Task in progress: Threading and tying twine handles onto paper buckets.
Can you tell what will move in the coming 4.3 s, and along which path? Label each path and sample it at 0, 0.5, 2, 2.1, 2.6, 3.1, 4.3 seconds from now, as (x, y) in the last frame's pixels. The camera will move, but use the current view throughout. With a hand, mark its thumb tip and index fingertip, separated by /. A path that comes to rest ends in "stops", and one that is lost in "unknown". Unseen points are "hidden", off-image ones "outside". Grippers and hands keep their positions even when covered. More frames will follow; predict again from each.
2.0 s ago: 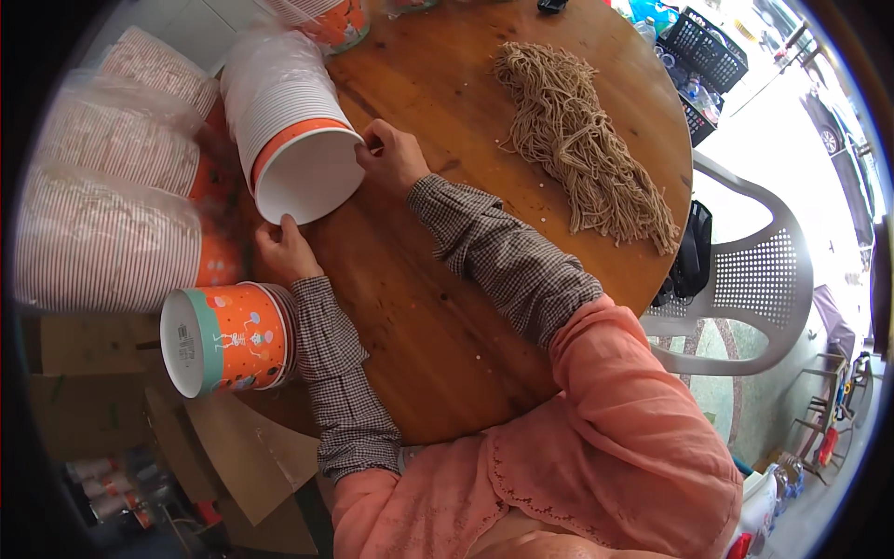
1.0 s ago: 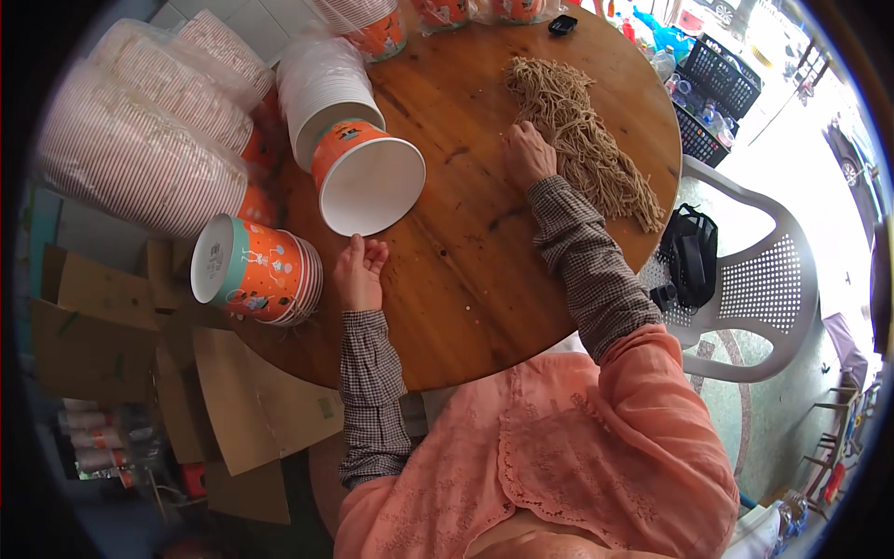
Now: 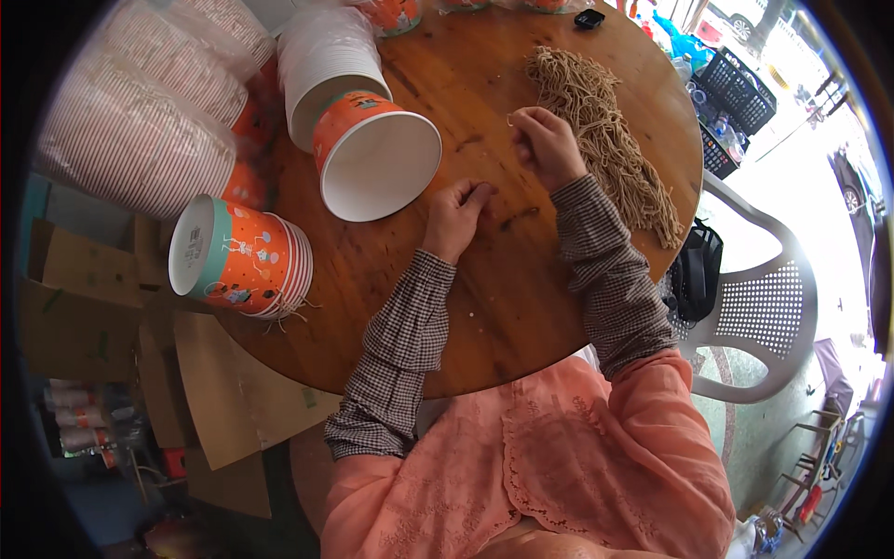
strand of brown twine: (518, 120) (506, 147) (501, 154) (501, 154) (495, 160) (490, 163) (486, 163)
left hand: (491, 187)/(496, 188) (455, 192)/(453, 194) (442, 187)/(434, 188) (443, 186)/(434, 182) (441, 180)/(413, 151) (421, 188)/(404, 171) (420, 185)/(417, 181)
right hand: (517, 116)/(512, 122) (459, 182)/(456, 176) (454, 184)/(453, 183) (457, 175)/(457, 175) (457, 144)/(452, 151) (435, 183)/(432, 179) (434, 183)/(430, 172)

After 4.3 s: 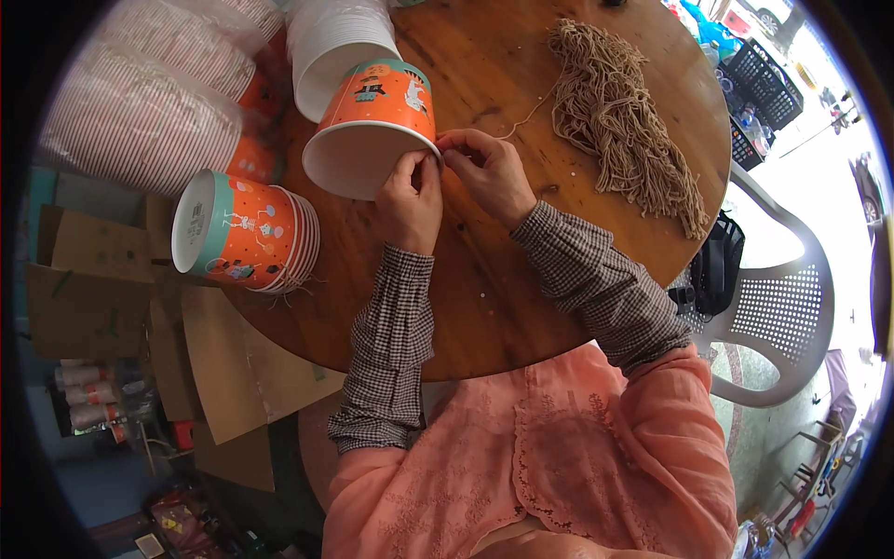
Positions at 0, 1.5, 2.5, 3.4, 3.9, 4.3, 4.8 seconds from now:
orange Halloween paper bucket: (373, 129) (389, 115) (374, 119) (376, 116) (395, 112) (364, 188) (353, 182)
strand of brown twine: (504, 136) (520, 132) (495, 125) (500, 126) (508, 121) (499, 129) (483, 109)
left hand: (433, 156)/(430, 153) (460, 157)/(461, 152) (451, 148)/(458, 146) (445, 148)/(439, 138) (484, 145)/(482, 136) (462, 144)/(465, 133) (439, 139)/(435, 134)
right hand: (448, 155)/(444, 144) (474, 145)/(472, 140) (466, 156)/(455, 134) (464, 149)/(461, 142) (492, 122)/(489, 118) (471, 125)/(466, 126) (481, 125)/(483, 120)

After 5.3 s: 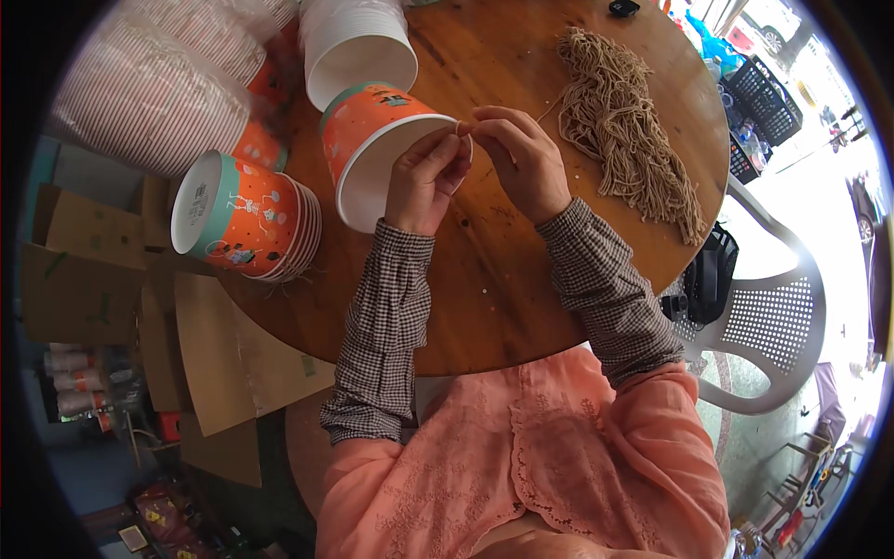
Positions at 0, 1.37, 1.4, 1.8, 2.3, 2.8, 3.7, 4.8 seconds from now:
orange Halloween paper bucket: (387, 152) (390, 150) (390, 150) (390, 150) (389, 149) (393, 146) (395, 145) (426, 128)
strand of brown twine: (503, 133) (504, 142) (504, 142) (507, 141) (496, 158) (488, 177) (501, 160) (512, 163)
left hand: (452, 135)/(464, 129) (467, 145)/(466, 142) (468, 146)/(467, 142) (464, 146)/(470, 145) (451, 140)/(462, 149) (459, 142)/(471, 147) (466, 143)/(468, 144) (475, 157)/(488, 154)
right hand: (482, 142)/(482, 130) (482, 144)/(484, 139) (483, 144)/(485, 138) (483, 145)/(484, 139) (475, 149)/(474, 142) (479, 149)/(477, 138) (506, 121)/(506, 123) (481, 166)/(483, 150)

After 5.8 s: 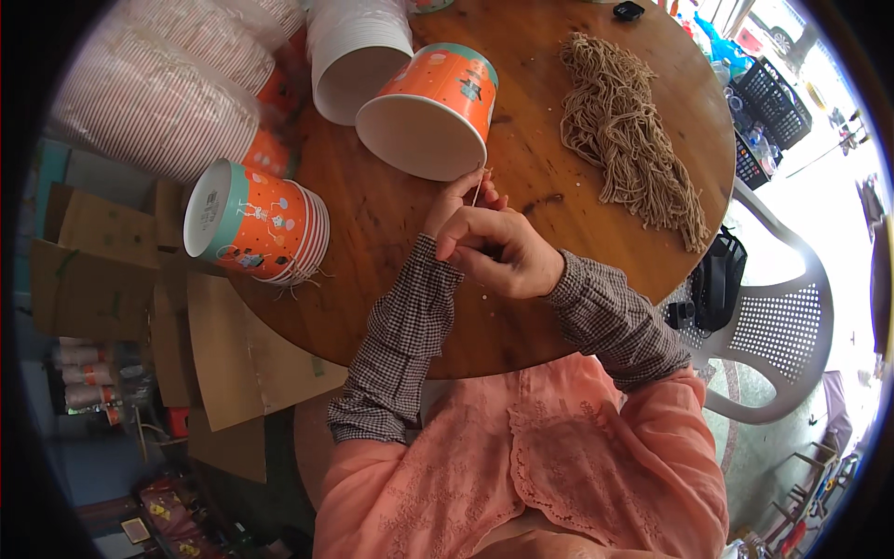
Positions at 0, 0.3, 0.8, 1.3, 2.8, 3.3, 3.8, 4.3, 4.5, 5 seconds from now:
orange Halloween paper bucket: (430, 112) (463, 116) (426, 147) (430, 132) (505, 66) (488, 64) (395, 160) (357, 173) (420, 122) (412, 123)
strand of brown twine: (475, 200) (473, 231) (522, 231) (484, 221) (536, 177) (617, 150) (366, 193) (391, 223) (390, 199) (374, 186)
left hand: (474, 179)/(481, 170) (478, 177)/(474, 166) (375, 178)/(366, 173) (460, 244)/(481, 243) (534, 272)/(532, 265) (531, 139)/(518, 107) (445, 252)/(419, 226) (448, 196)/(417, 179) (443, 175)/(435, 162) (410, 176)/(410, 161)
right hand: (459, 260)/(446, 258) (467, 297)/(454, 294) (586, 244)/(572, 234) (541, 226)/(531, 220) (551, 282)/(556, 276) (689, 223)/(691, 215) (660, 89)/(652, 82) (441, 154)/(440, 157) (459, 155)/(458, 157) (449, 179)/(452, 171)

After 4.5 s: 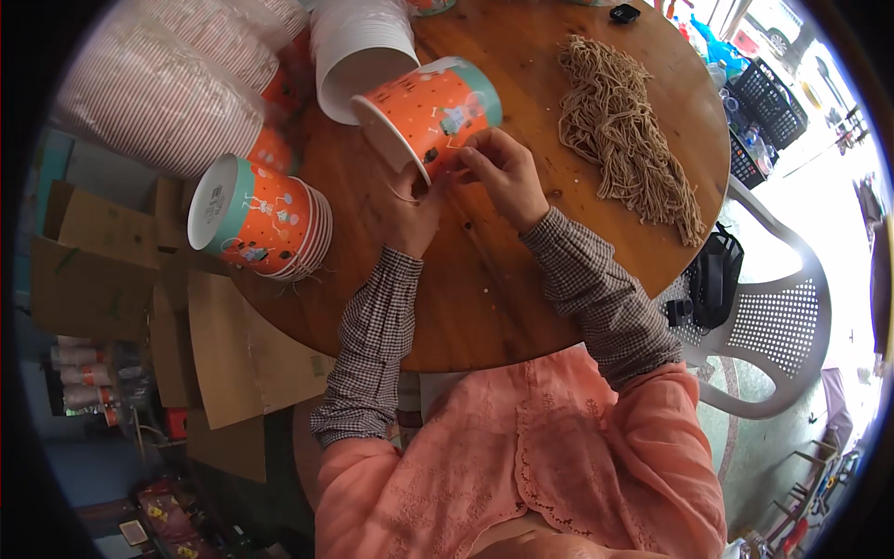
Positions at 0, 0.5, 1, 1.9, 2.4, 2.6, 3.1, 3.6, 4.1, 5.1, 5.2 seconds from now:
orange Halloween paper bucket: (426, 119) (419, 119) (439, 117) (440, 117) (433, 117) (432, 117) (419, 126) (418, 128) (451, 119) (472, 146) (472, 148)
strand of brown twine: (397, 193) (382, 179) (387, 171) (391, 171) (394, 174) (395, 172) (391, 179) (392, 182) (407, 131) (441, 144) (453, 155)
left hand: (448, 171)/(440, 158) (417, 170)/(416, 157) (417, 171)/(416, 154) (429, 176)/(429, 159) (437, 175)/(433, 153) (439, 176)/(436, 153) (434, 178)/(439, 170) (459, 184)/(455, 176) (421, 140)/(434, 141) (453, 185)/(462, 158) (471, 198)/(476, 165)
right hand: (464, 151)/(463, 153) (455, 174)/(457, 165) (455, 176)/(459, 167) (454, 178)/(455, 171) (458, 172)/(464, 166) (458, 172)/(464, 166) (454, 178)/(456, 169) (457, 174)/(464, 146) (512, 143)/(524, 112) (495, 159)/(491, 153) (496, 165)/(492, 160)

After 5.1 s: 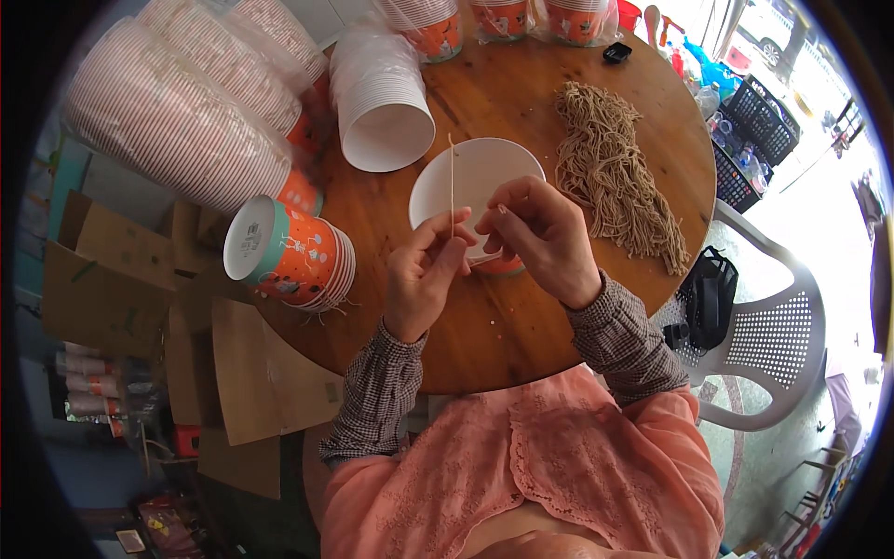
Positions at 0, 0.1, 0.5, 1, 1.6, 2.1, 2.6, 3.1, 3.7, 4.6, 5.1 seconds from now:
orange Halloween paper bucket: (478, 204) (478, 207) (519, 246) (491, 237) (473, 253) (475, 249) (492, 244) (485, 233) stops
strand of brown twine: (453, 203) (462, 212) (515, 233) (472, 241) (449, 259) (455, 255) (460, 237) (449, 243) (456, 234) (439, 250) (454, 225)
left hand: (463, 237)/(470, 213) (477, 248)/(482, 219) (480, 274)/(484, 256) (423, 262)/(426, 236) (404, 249)/(403, 212) (426, 280)/(422, 274) (414, 240)/(427, 244) (411, 246)/(421, 242) (403, 248)/(417, 244) (404, 252)/(417, 247) (411, 258)/(423, 253)
right hand: (496, 216)/(493, 210) (497, 221)/(494, 216) (510, 230)/(502, 225) (486, 209)/(487, 200) (455, 237)/(462, 229) (465, 244)/(469, 240) (436, 256)/(443, 244) (452, 221)/(459, 212) (461, 264)/(446, 251) (448, 263)/(447, 257) (454, 259)/(438, 240)

